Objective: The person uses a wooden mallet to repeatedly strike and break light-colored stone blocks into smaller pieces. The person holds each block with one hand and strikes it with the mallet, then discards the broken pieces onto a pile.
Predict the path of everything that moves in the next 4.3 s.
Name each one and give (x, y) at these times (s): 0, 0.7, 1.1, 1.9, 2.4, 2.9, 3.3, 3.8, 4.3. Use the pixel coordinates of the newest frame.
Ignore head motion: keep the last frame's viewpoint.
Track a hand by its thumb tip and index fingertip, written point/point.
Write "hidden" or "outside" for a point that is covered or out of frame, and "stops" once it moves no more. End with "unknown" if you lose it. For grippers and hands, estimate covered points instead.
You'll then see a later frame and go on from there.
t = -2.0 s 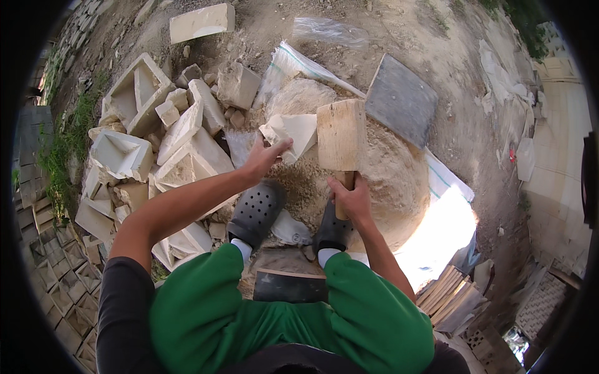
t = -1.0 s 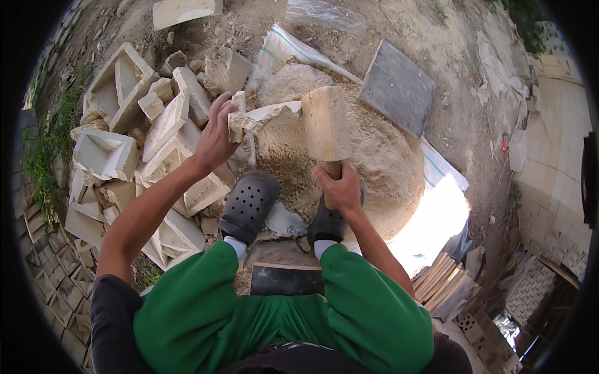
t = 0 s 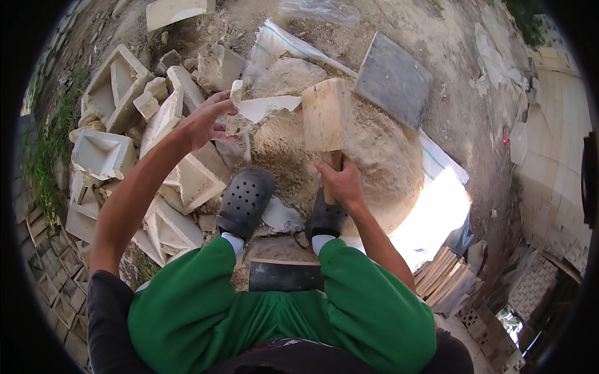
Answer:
wooden mallet: (328, 122) (333, 109) (319, 108) (322, 117) (339, 119) (335, 116) (329, 112) (320, 115) (324, 111)
angular white stone block: (260, 107) (265, 102) (258, 101) (231, 106) (222, 112) stops
small crumbly stone fragment: hidden hidden hidden (271, 121) (300, 106) (295, 102) (298, 103) (291, 107) (290, 110)
left hand: (236, 107)/(235, 98) (241, 111)/(247, 79) (241, 111)/(244, 76) (224, 127)/(242, 92) (295, 129)/(301, 99) (292, 111)/(291, 91) (293, 115)/(294, 95) (290, 115)/(290, 107) (288, 119)/(289, 112)
right hand: (318, 162)/(326, 160) (327, 151)/(334, 146) (320, 153)/(333, 143) (316, 159)/(325, 153) (323, 158)/(329, 157) (323, 157)/(329, 154) (323, 155)/(333, 149) (317, 154)/(327, 147) (318, 154)/(328, 146)

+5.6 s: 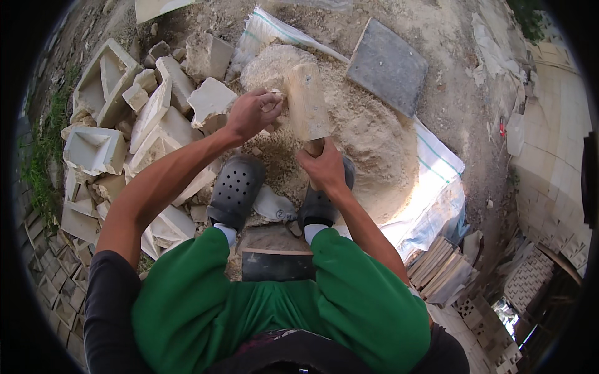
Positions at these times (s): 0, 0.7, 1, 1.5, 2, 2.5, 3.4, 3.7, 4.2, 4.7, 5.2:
wooden mallet: (308, 107) (320, 91) (305, 102) (302, 98) (302, 99) (304, 94) (301, 97) (323, 93) (314, 99) (312, 105) (304, 103)
left hand: (279, 107)/(278, 101) (277, 98)/(275, 85) (278, 93)/(273, 87) (276, 94)/(274, 88) (277, 95)/(275, 89) (275, 95)/(273, 90) (274, 95)/(272, 91) (272, 95)/(270, 91) (274, 96)/(271, 92) (276, 96)/(273, 93) (276, 96)/(277, 93)
right hand: (302, 150)/(315, 139) (308, 135)/(321, 125) (298, 143)/(307, 135) (296, 136)/(302, 135) (299, 139)/(306, 133) (301, 136)/(309, 133) (298, 138)/(305, 134) (298, 135)/(303, 130) (291, 138)/(296, 132) (295, 141)/(298, 140) (295, 140)/(300, 142)

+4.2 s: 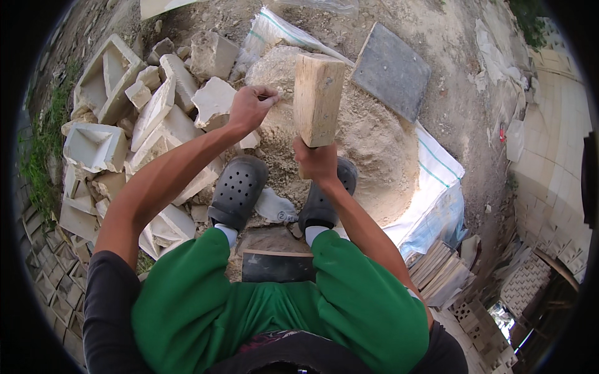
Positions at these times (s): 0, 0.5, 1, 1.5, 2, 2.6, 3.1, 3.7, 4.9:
wooden mallet: (317, 103) (314, 108) (306, 106) (305, 102) (306, 100) (329, 79) (327, 94) (324, 101) (301, 96)
right hand: (293, 141)/(299, 135) (297, 144)/(300, 143) (297, 143)/(302, 145) (301, 141)/(305, 144) (296, 144)/(302, 145) (304, 127)/(311, 128) (309, 135)/(315, 138) (311, 140)/(317, 143) (295, 136)/(303, 130)

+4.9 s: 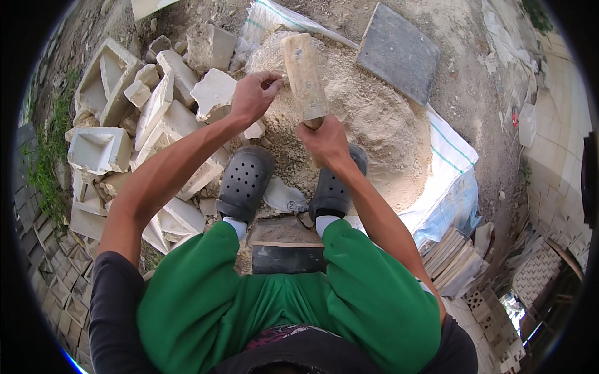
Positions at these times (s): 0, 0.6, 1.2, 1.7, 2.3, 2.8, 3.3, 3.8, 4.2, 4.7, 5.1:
wooden mallet: (305, 81) (311, 82) (306, 75) (311, 70) (318, 72) (312, 74) (307, 70) (288, 86) (291, 95) (304, 71) (300, 80)
left hand: (282, 82)/(277, 79) (282, 83)/(276, 83) (279, 84)/(275, 81) (279, 85)/(276, 83) (278, 87)/(276, 83) (275, 88)/(272, 81) (274, 103)/(264, 91) (272, 126)/(269, 115) (268, 127)/(269, 119) (282, 120)/(279, 114) (277, 118)/(275, 111)
right hand: (300, 124)/(309, 117) (303, 127)/(311, 120) (307, 120)/(315, 116) (308, 120)/(317, 116) (311, 123)/(321, 119) (310, 125)/(321, 118) (309, 118)/(321, 113) (296, 129)/(308, 118) (297, 131)/(305, 118) (306, 113)/(315, 107) (303, 122)/(314, 110)

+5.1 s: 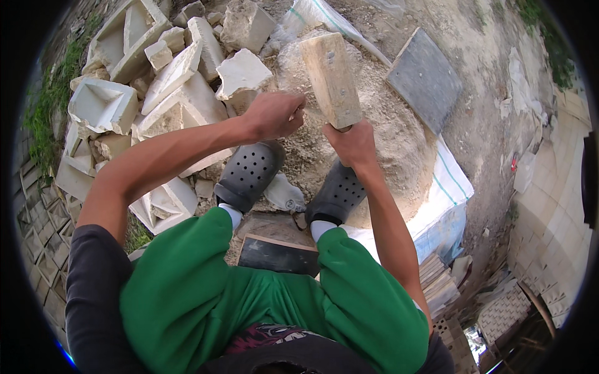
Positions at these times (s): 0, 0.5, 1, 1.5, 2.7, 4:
wooden mallet: (331, 83) (320, 87) (302, 96) (322, 86) (337, 78) (363, 65)
left hand: (298, 115)/(299, 108) (290, 141)/(291, 134) (286, 151)/(289, 145) (290, 159)/(291, 152) (288, 139)/(292, 133) (291, 116)/(290, 105)
right hand: (326, 125)/(337, 116) (317, 127)/(329, 117) (307, 135)/(320, 124) (321, 126)/(332, 119) (320, 126)/(331, 117) (333, 118)/(339, 116)

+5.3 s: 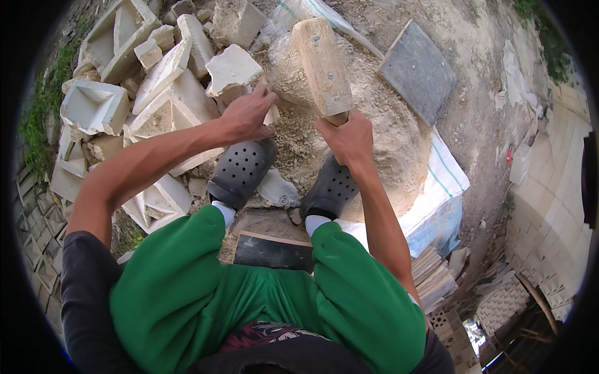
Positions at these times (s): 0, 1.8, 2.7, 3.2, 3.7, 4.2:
wooden mallet: (322, 71) (339, 72) (340, 85) stops
left hand: (269, 128)/(272, 102) (275, 124)/(267, 100) (277, 114)/(277, 98) (300, 68)/(297, 64) (278, 44)/(277, 37) (287, 80)/(289, 66)
right hand: (317, 120)/(330, 112) (327, 125)/(339, 125) (333, 133)/(341, 131) stops

